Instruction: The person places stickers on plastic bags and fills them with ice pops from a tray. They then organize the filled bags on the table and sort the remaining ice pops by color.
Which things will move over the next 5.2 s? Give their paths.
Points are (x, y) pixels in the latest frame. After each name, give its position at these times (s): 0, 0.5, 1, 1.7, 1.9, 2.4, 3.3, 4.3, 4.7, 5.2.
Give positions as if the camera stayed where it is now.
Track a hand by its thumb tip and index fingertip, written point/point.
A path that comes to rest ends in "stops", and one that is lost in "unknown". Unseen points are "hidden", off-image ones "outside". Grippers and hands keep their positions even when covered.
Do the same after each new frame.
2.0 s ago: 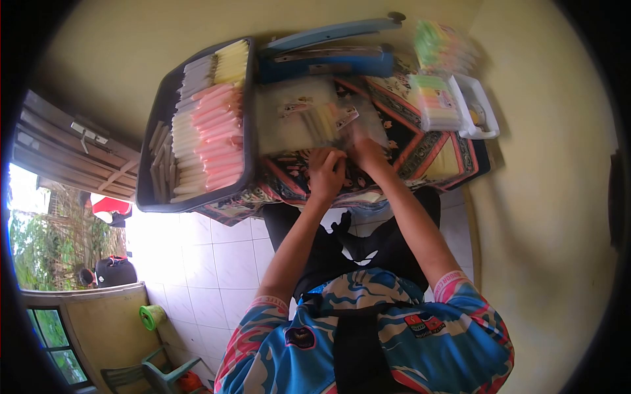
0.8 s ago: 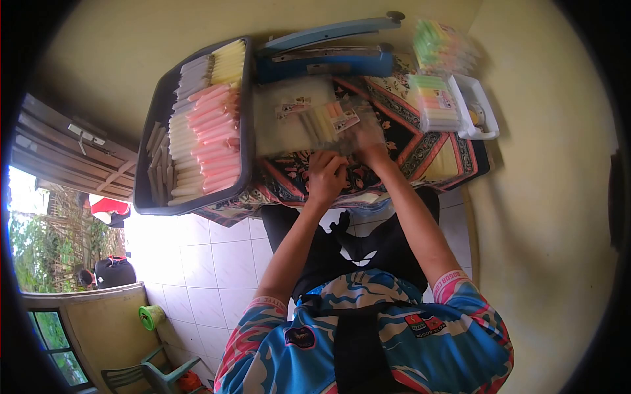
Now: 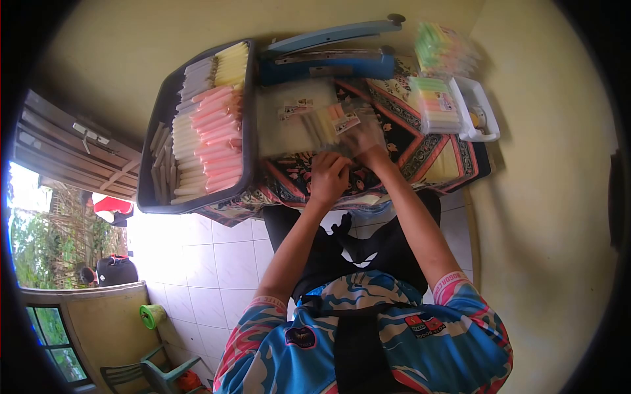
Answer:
clear labeled bag of ice pops: (342, 128) (342, 128) (341, 127) (342, 129) (341, 129) (343, 130) (347, 139) stops
left hand: (345, 166)/(348, 163) (345, 167)/(348, 165) (346, 168)/(349, 167) (346, 167)/(349, 166) (346, 167)/(348, 165) (345, 164)/(349, 150) (333, 171)/(337, 163) (180, 135)/(175, 124) (205, 82)/(208, 70) (225, 83)/(228, 67)
right hand: (346, 136)/(345, 131) (348, 135)/(347, 130) (348, 131)/(339, 116) (346, 129)/(334, 109) (342, 133)/(339, 119) (360, 151)/(359, 138) (391, 159)/(390, 152) (406, 247)/(405, 237) (408, 239)/(410, 228) (413, 238)/(413, 228)

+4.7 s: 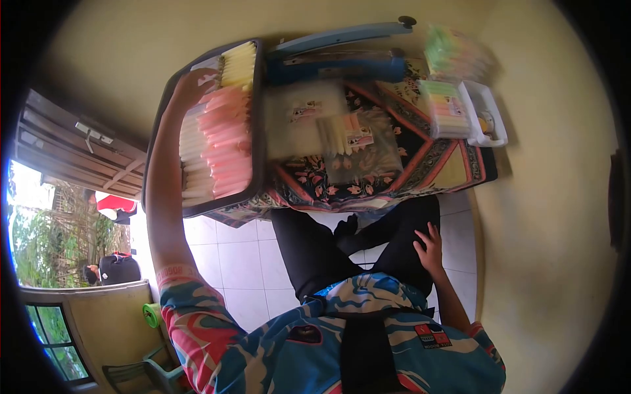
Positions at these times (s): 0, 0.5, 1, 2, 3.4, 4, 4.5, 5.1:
yellow ice pop: hidden hidden hidden hidden (369, 201) (395, 204) (400, 199) (381, 174)
yellow ice pop: hidden hidden hidden hidden (352, 197) (345, 200) (380, 174) (373, 173)
left hand: (212, 82)/(214, 70) (232, 83)/(235, 66) (231, 84)/(234, 72) (229, 84)/(232, 71) (363, 213)/(362, 198) (355, 199)/(352, 197) (379, 178)/(378, 164) (372, 170)/(376, 161)
right hand: (415, 243)/(417, 232) (419, 242)/(420, 232) (420, 240)/(421, 232) (421, 240)/(422, 233) (367, 232)/(374, 207) (397, 223)/(399, 209) (406, 221)/(405, 218) (380, 197)/(380, 187)

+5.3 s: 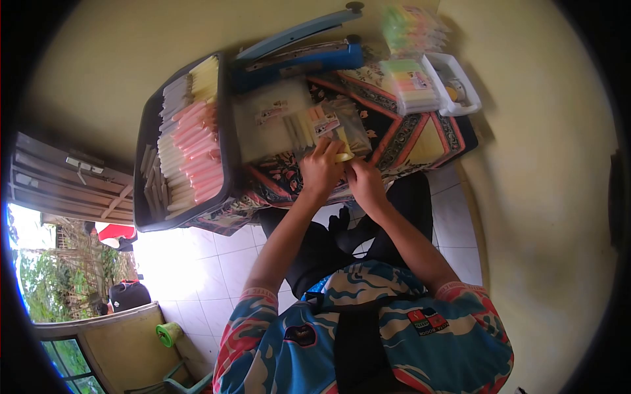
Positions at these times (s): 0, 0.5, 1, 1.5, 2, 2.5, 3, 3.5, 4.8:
left hand: (338, 153)/(342, 145) (334, 152)/(338, 142) (333, 148)/(337, 139) (338, 148)/(339, 139) (339, 146)/(342, 138) (344, 144)/(344, 139) (339, 150)/(341, 140) (342, 155)/(341, 145) (330, 133)/(329, 131)
right hand: (348, 167)/(347, 160) (339, 156)/(338, 149) (342, 169)/(338, 155) (335, 158)/(334, 149) (334, 152)/(331, 142) (331, 147)/(328, 136) (335, 157)/(332, 150) (340, 159)/(344, 149) (344, 178)/(337, 158)

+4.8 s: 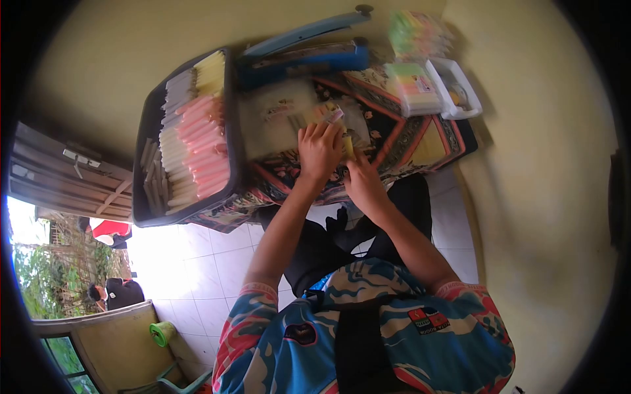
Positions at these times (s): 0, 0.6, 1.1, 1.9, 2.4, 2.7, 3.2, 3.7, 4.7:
left hand: (338, 132)/(337, 130) (339, 128)/(339, 124) (344, 135)/(343, 132) (347, 141)/(347, 137) (348, 143)/(348, 139) (348, 143)/(348, 139) (351, 149)/(349, 142) (197, 110)/(193, 100) (172, 129)/(174, 124)
right hand: (349, 176)/(343, 156) (334, 140)/(332, 137) (331, 145)/(333, 136) (334, 134)/(339, 111) (334, 134)/(342, 110) (336, 151)/(337, 142) (334, 155)/(336, 152) (378, 211)/(372, 201) (411, 229)/(413, 221)

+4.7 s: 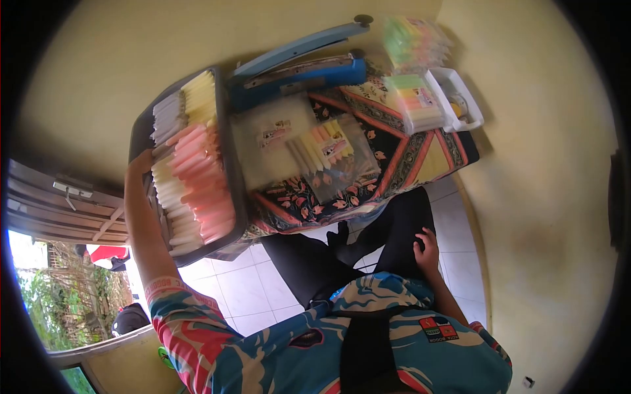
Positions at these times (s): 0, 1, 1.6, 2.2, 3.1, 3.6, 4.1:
green ice pops: hidden hidden hidden hidden (140, 136) (95, 150) (365, 241)
left hand: (163, 157)/(165, 152) (155, 157)/(158, 151) (158, 153)/(158, 147) (168, 159)/(167, 155) (145, 137)/(144, 139) (92, 148)/(97, 139) (367, 250)/(370, 234)
right hand: (417, 244)/(419, 236) (417, 235)/(418, 232) (416, 233)/(417, 231) (417, 232)/(418, 230) (417, 232)/(418, 230) (399, 233)/(399, 229) (383, 241)/(382, 232)

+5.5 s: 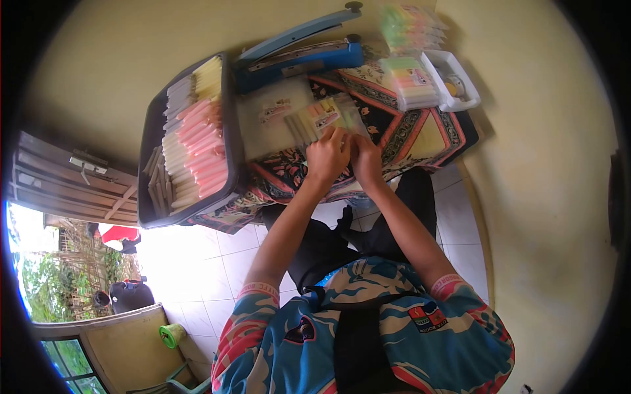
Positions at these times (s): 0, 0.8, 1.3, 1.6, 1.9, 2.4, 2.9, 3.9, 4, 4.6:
left hand: (347, 138)/(343, 137) (344, 136)/(341, 134) (347, 135)/(344, 132) (348, 136)/(346, 134) (351, 136)/(348, 134) (352, 132)/(350, 128) (336, 112)/(339, 105) (339, 116)/(346, 99) stops
right hand: (354, 147)/(351, 138) (343, 147)/(343, 148) (356, 137)/(358, 125) (355, 133)/(361, 133) (353, 130)/(359, 129) (352, 131)/(358, 123) (359, 127)/(358, 116) stops

